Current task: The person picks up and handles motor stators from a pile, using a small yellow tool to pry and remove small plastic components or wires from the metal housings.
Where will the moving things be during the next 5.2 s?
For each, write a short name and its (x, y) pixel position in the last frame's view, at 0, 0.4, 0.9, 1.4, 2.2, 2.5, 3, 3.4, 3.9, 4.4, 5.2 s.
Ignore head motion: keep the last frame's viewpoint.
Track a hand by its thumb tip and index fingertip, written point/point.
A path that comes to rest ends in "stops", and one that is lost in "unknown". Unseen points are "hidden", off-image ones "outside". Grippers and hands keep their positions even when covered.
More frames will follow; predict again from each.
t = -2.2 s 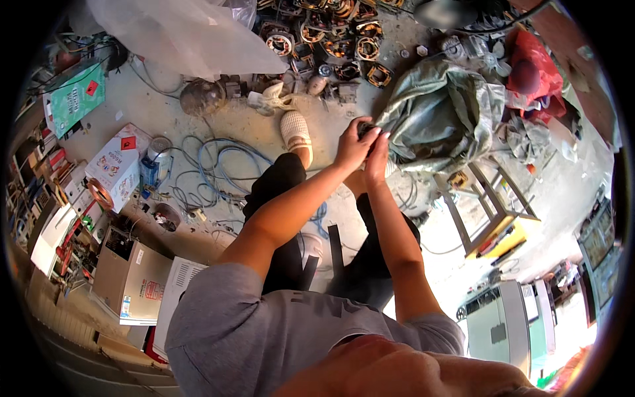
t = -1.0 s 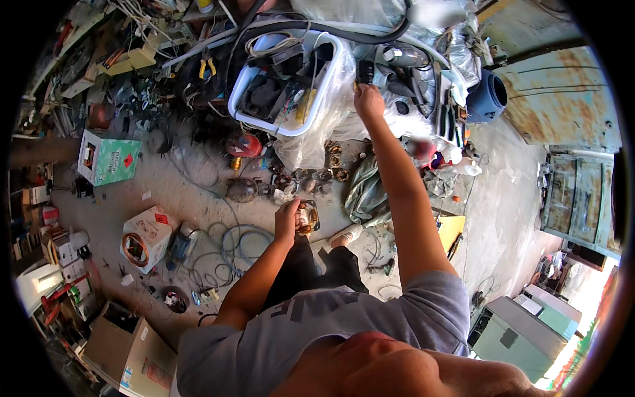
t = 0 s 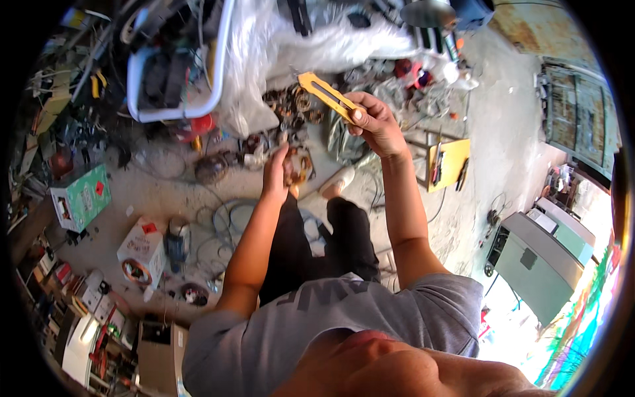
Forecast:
small copper-wound motor stator: (299, 165) (323, 139) (331, 119) (330, 108) (322, 111) stops
yellow utility knife: (329, 96) (360, 129) (345, 119) (343, 102) (337, 108) (328, 108) (328, 106) (328, 105) (328, 104) (329, 105) (332, 106)
left hand: (283, 146)/(290, 153) (313, 121)/(314, 129) (321, 104)/(329, 107) (318, 104)/(326, 98) (313, 99)/(317, 100) (317, 102)/(320, 99) (319, 104)/(322, 100) (317, 105)/(322, 101) (315, 105)/(322, 101) stops
right hand: (356, 112)/(342, 101) (353, 140)/(352, 130) (342, 114)/(338, 117) (342, 104)/(336, 103) (339, 110)/(337, 105) (330, 114)/(332, 112) (329, 115)/(333, 113) (330, 113)/(334, 113) (329, 113)/(333, 113) (329, 115)/(332, 115) (339, 109)/(338, 113)

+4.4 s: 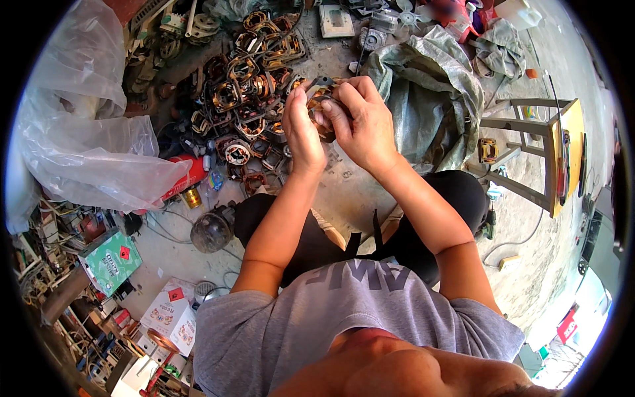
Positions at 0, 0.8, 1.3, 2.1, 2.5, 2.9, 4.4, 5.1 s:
yellow utility knife: (339, 88) (352, 90) (350, 100) hidden hidden hidden (362, 119) (361, 122)
right hand: (330, 103)/(339, 101) (350, 83)/(353, 95) (336, 97)/(344, 96) (328, 102)/(337, 102) (323, 108)/(332, 102) (329, 100)/(339, 100) (353, 76)/(352, 94) (351, 82)/(349, 97)

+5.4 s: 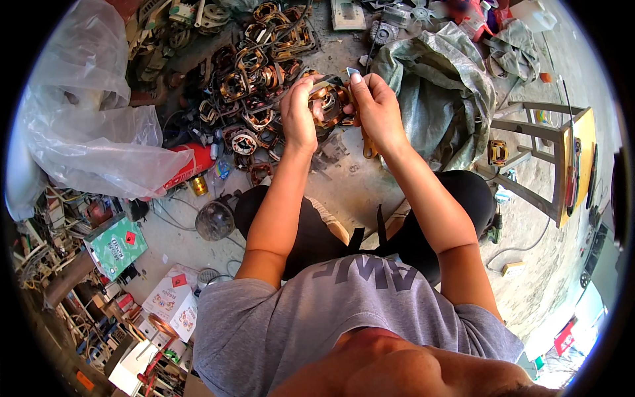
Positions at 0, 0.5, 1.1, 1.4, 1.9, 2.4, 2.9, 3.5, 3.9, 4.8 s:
small copper-wound motor stator: (328, 101) (325, 102) (315, 105) (317, 96) (380, 131) (438, 138) (430, 121) stops
yellow utility knife: (363, 117) (359, 117) (362, 103) (351, 91) (307, 127) (305, 140) (293, 149) (357, 72) (390, 99) (373, 89)
square blue-edged motor stator: hidden hidden hidden hidden (366, 110) (366, 110) (361, 111) (334, 103) (325, 97) (307, 94)
left hand: (306, 82)/(323, 80) (302, 81)/(320, 79) (290, 81)/(302, 91) (293, 77)/(312, 79) (375, 126)/(376, 119) (435, 137)/(426, 126) (357, 125)/(349, 96) (328, 91)/(325, 87) (294, 81)/(334, 82) (345, 94)/(317, 71)
right hand: (354, 75)/(352, 92) (348, 76)/(349, 94) (336, 95)/(345, 93) (336, 94)/(350, 87) (302, 139)/(313, 122) (307, 153)/(314, 134) (294, 161)/(301, 144) (340, 76)/(356, 73) (370, 62)/(363, 74) (345, 81)/(350, 75)

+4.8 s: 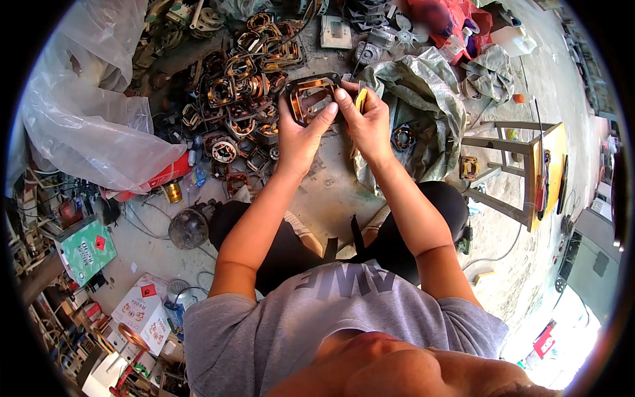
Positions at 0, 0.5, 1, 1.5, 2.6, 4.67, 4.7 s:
yellow utility knife: (360, 104) (377, 107) (382, 114) (373, 103) (374, 115) (370, 127) (370, 127)
square blue-edged motor stator: (315, 98) (328, 104) (334, 114) (331, 101) (336, 112) (340, 130) (341, 130)
left hand: (336, 106)/(311, 83) (355, 108)/(336, 93) (358, 114)/(340, 102) (338, 98)/(321, 86) (346, 111)/(329, 98) (325, 100)/(332, 114) (326, 101)/(333, 113)
right hand: (336, 95)/(339, 90) (360, 94)/(356, 91) (367, 101)/(361, 101) (353, 91)/(349, 88) (357, 101)/(350, 100) (350, 95)/(344, 113) (350, 95)/(344, 113)

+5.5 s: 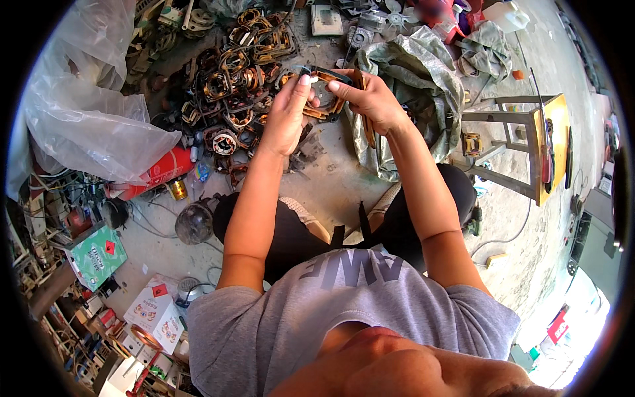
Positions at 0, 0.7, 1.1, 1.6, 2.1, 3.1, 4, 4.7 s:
yellow utility knife: (364, 107) (356, 103) (358, 107) (357, 106) (370, 90) (352, 107) (358, 95) (366, 110)
square blue-edged motor stator: (323, 93) (312, 83) (314, 84) (316, 91) (304, 87) (304, 78) (311, 80) (315, 84)
left hand: (302, 77)/(317, 85) (287, 71)/(301, 75) (289, 71)/(303, 76) (299, 69)/(320, 68) (273, 67)/(321, 66) (303, 75)/(296, 63) (327, 97)/(293, 68) (333, 107)/(299, 72)
right hand: (331, 82)/(328, 75) (334, 78)/(326, 80) (337, 78)/(329, 80) (335, 76)/(328, 74) (386, 63)/(365, 68) (326, 83)/(329, 93) (334, 93)/(329, 91) (337, 102)/(335, 92)

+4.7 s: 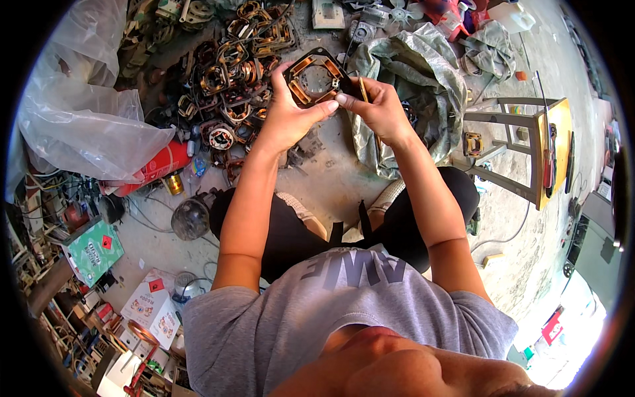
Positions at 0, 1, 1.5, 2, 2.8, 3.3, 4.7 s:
yellow utility knife: (368, 107) (360, 95) (375, 101) (377, 107) (362, 93) (349, 79) (348, 78)
square blue-edged motor stator: (316, 78) (317, 81) (320, 76) (313, 71) (294, 66) (300, 69) (302, 71)
left hand: (334, 103)/(300, 67) (334, 106)/(302, 67) (337, 99)/(309, 63) (322, 88)/(328, 79) (318, 84)/(317, 74) (326, 89)/(321, 78) (327, 92)/(320, 84)
right hand: (338, 98)/(336, 88) (341, 99)/(343, 89) (344, 95)/(344, 82) (348, 81)/(340, 84) (346, 78)/(344, 79) (342, 82)/(354, 78) (342, 90)/(350, 85)

